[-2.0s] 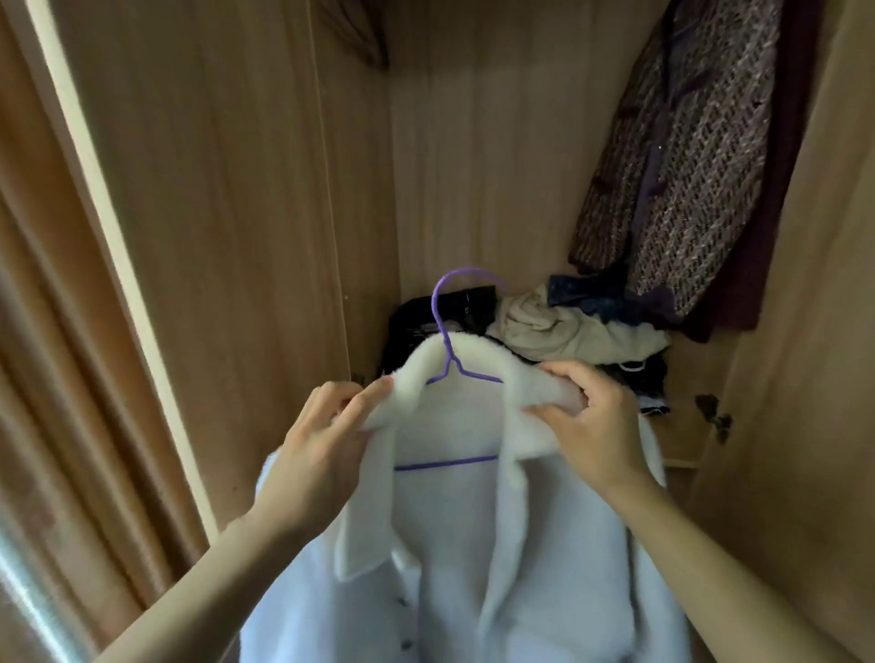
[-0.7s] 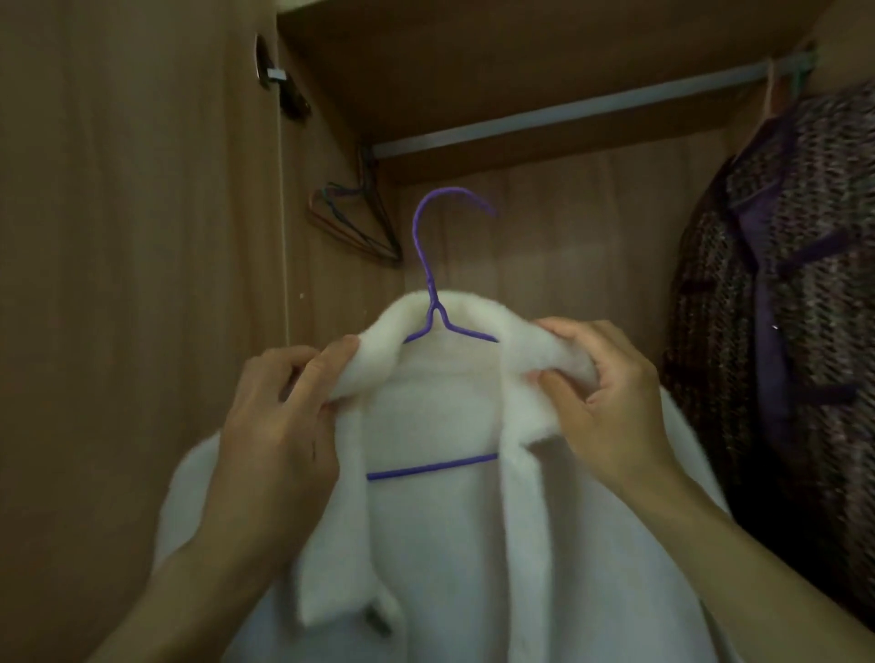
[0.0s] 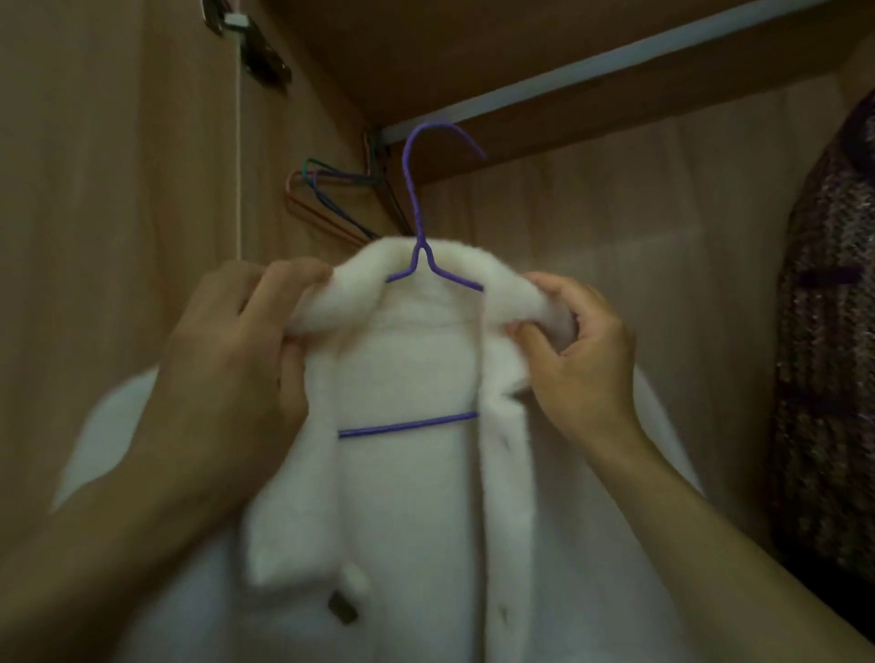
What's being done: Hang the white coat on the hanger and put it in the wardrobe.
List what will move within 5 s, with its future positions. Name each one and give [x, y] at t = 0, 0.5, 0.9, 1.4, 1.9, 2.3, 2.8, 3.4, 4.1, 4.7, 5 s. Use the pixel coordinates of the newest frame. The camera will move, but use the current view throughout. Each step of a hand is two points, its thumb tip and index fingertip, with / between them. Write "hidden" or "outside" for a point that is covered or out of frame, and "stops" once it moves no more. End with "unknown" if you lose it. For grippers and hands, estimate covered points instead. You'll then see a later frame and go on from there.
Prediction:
white fluffy coat: [403, 492] [450, 337] [421, 279] [410, 273] [390, 286] [393, 318] [386, 387] stops
purple hanger: [421, 249] [464, 202] [429, 146] [417, 148] [411, 181] [419, 193] stops
left hand: [286, 346]/[314, 278] [366, 242]/[381, 206] [340, 177]/[363, 145] [353, 159]/[372, 134] [355, 191]/[367, 173] [385, 256]/[374, 212] [395, 320]/[383, 272] [407, 366]/[372, 332] [424, 471]/[409, 409] [652, 631]/[585, 523] outside
right hand: [518, 324]/[523, 278] [498, 267]/[508, 235] [452, 208]/[457, 185] [432, 194]/[442, 175] [427, 223]/[425, 215] [411, 257]/[423, 233] [422, 326]/[436, 304] [441, 386]/[434, 379] [516, 443]/[512, 415] outside/[850, 586] unknown

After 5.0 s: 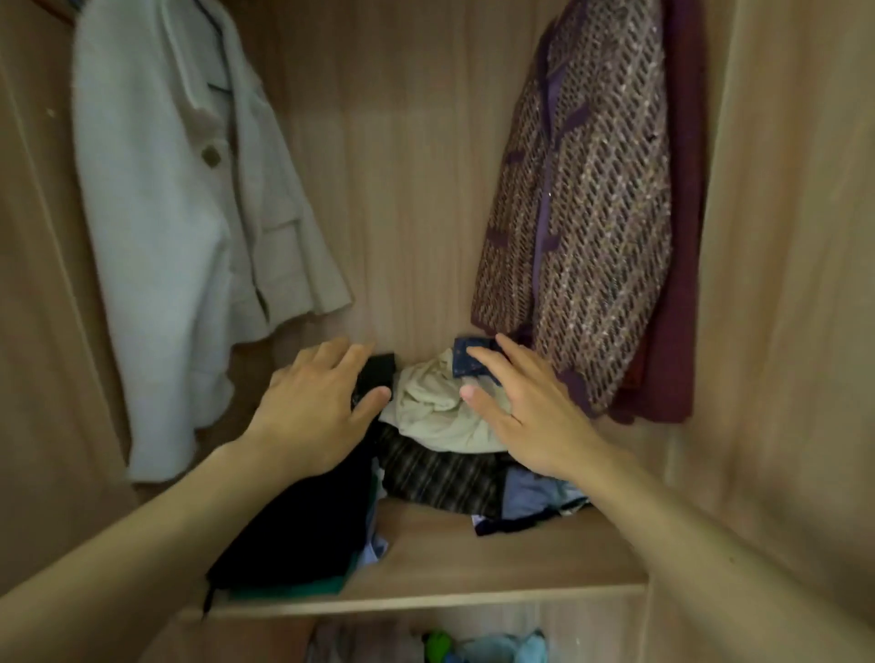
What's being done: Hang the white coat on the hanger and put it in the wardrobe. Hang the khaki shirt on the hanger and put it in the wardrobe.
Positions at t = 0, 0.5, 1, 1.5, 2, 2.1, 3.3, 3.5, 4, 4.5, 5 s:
left hand: [387, 385]/[370, 340] [486, 422]/[480, 387] [840, 640]/[800, 531] unknown
right hand: [467, 388]/[468, 346] [599, 450]/[599, 383] outside unknown

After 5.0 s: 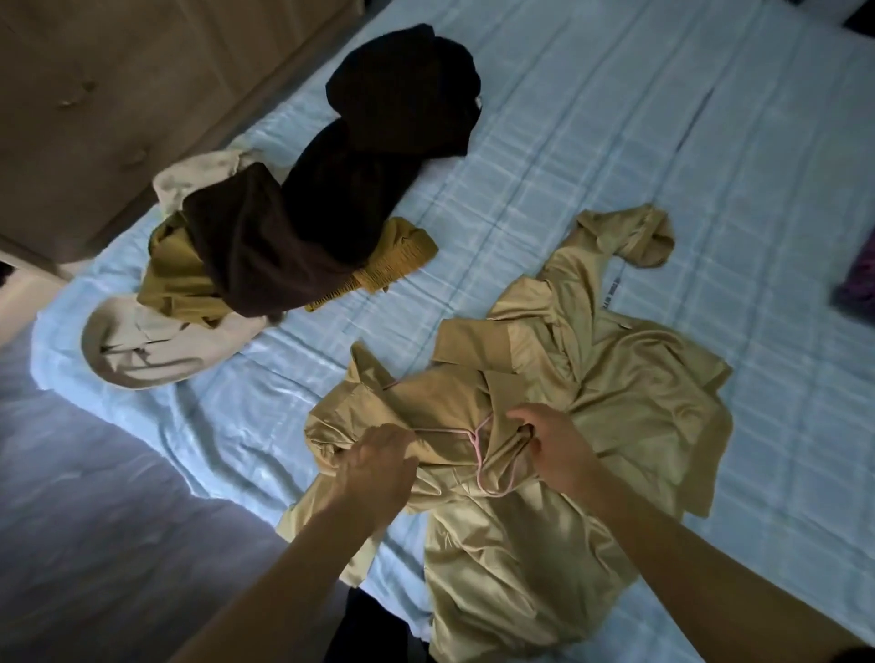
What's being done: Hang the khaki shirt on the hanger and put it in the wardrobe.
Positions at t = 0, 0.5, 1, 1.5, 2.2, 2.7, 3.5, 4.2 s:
khaki satin shirt: [533, 444] [526, 441] [532, 447] [526, 464] outside hidden hidden hidden
pink hanger: [476, 436] [472, 435] [474, 424] [473, 389] hidden hidden hidden hidden
left hand: [415, 455]/[415, 433] [405, 455]/[408, 429] [397, 448]/[411, 415] [349, 406]/[368, 373] unknown
right hand: [539, 444]/[511, 419] [501, 434]/[495, 402] [515, 412]/[515, 397] [537, 374]/[537, 367] unknown

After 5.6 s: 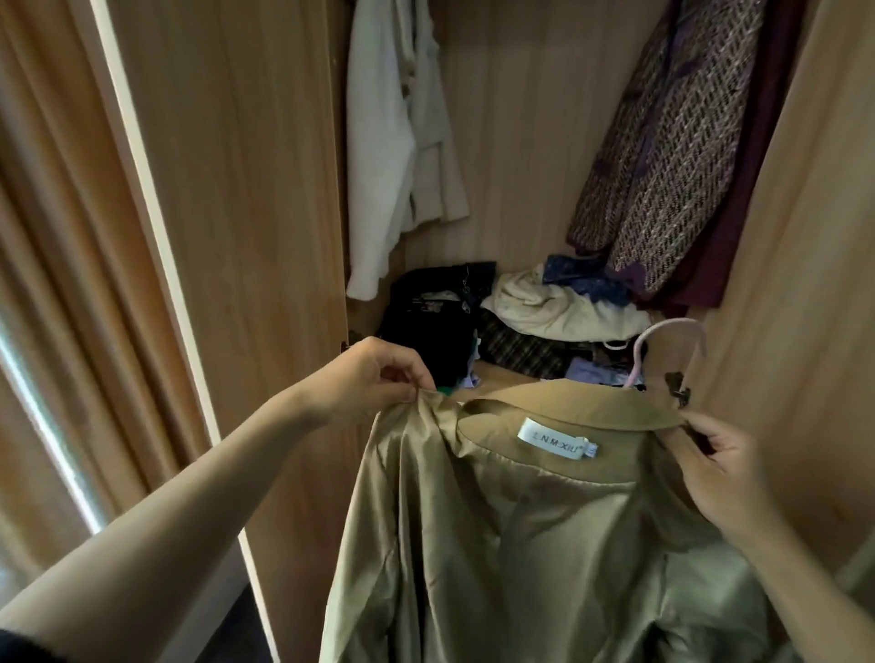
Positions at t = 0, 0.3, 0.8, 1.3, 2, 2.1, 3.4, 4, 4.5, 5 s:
khaki satin shirt: [533, 540] [517, 539] [529, 531] [525, 556] [507, 590] [499, 594] [482, 553] [472, 515] [440, 484] [403, 447]
pink hanger: [634, 373] [597, 362] [605, 359] [602, 384] [532, 413] [512, 409] [491, 364] [447, 343] [447, 322] [433, 271]
left hand: [412, 391]/[430, 392] [441, 399]/[467, 404] [414, 414]/[414, 416] [428, 437]/[426, 444] [443, 437]/[437, 450] [468, 432]/[463, 447] [432, 410]/[443, 403] [399, 395]/[409, 384] [393, 377]/[401, 363] [341, 323]/[363, 310]
right hand: [663, 416]/[645, 404] [630, 416]/[622, 417] [636, 415]/[625, 417] [636, 439]/[624, 435] [582, 463]/[578, 473] [571, 469]/[565, 478] [568, 439]/[571, 411] [625, 444]/[621, 416] [525, 379]/[518, 386] [507, 332]/[511, 341]

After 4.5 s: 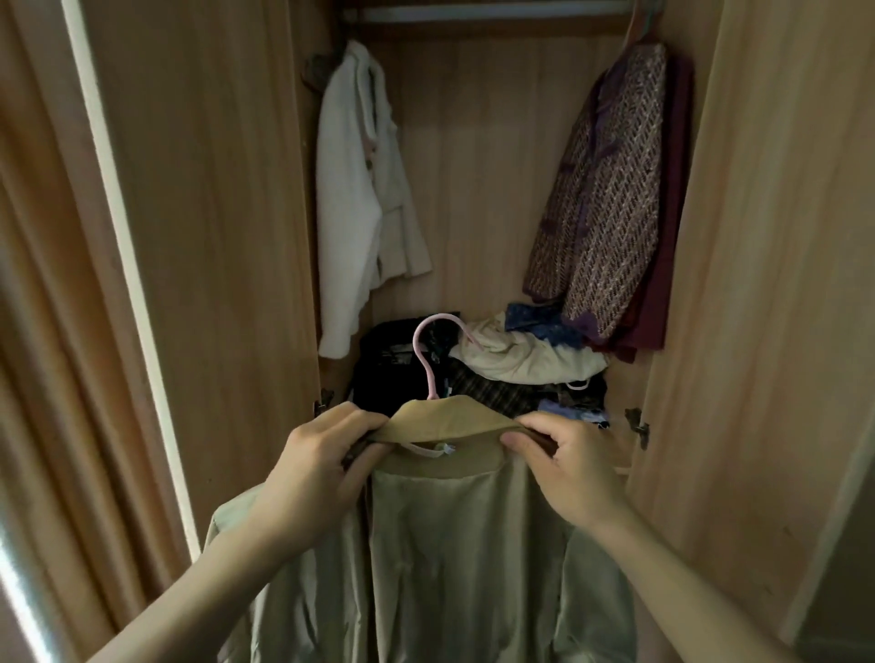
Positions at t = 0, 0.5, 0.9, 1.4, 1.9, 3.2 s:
khaki satin shirt: [437, 547] [393, 510] [431, 434] [464, 316] [430, 239] [365, 121]
pink hanger: [432, 387] [416, 340] [449, 303] [466, 215] [438, 144] [389, 20]
left hand: [386, 444]/[392, 429] [332, 394]/[352, 380] [375, 342]/[392, 334] [406, 248]/[417, 239] [390, 176]/[394, 165] [353, 39]/[361, 31]
right hand: [507, 434]/[501, 442] [487, 392]/[491, 400] [513, 359]/[515, 347] [515, 263]/[518, 248] [478, 186]/[480, 176] [410, 59]/[405, 47]

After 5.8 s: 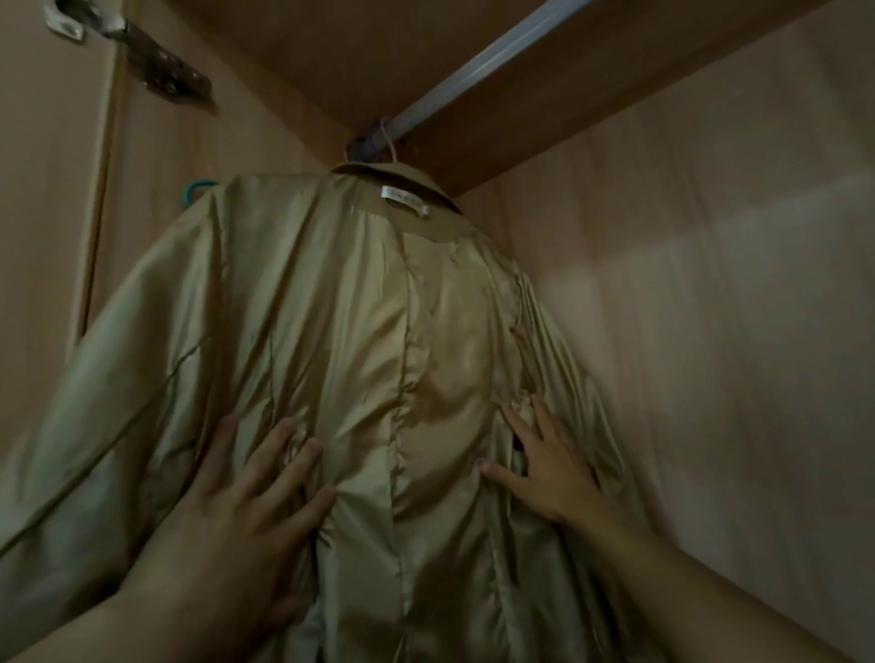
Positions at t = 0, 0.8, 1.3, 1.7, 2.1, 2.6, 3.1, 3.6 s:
khaki satin shirt: [369, 410] [376, 507] [376, 507] [376, 507] [376, 507] [376, 507] hidden hidden
left hand: [310, 586]/[344, 466] [394, 586]/[385, 485] outside unknown
right hand: [480, 463]/[507, 398] [489, 531]/[512, 430] outside/[566, 661] unknown

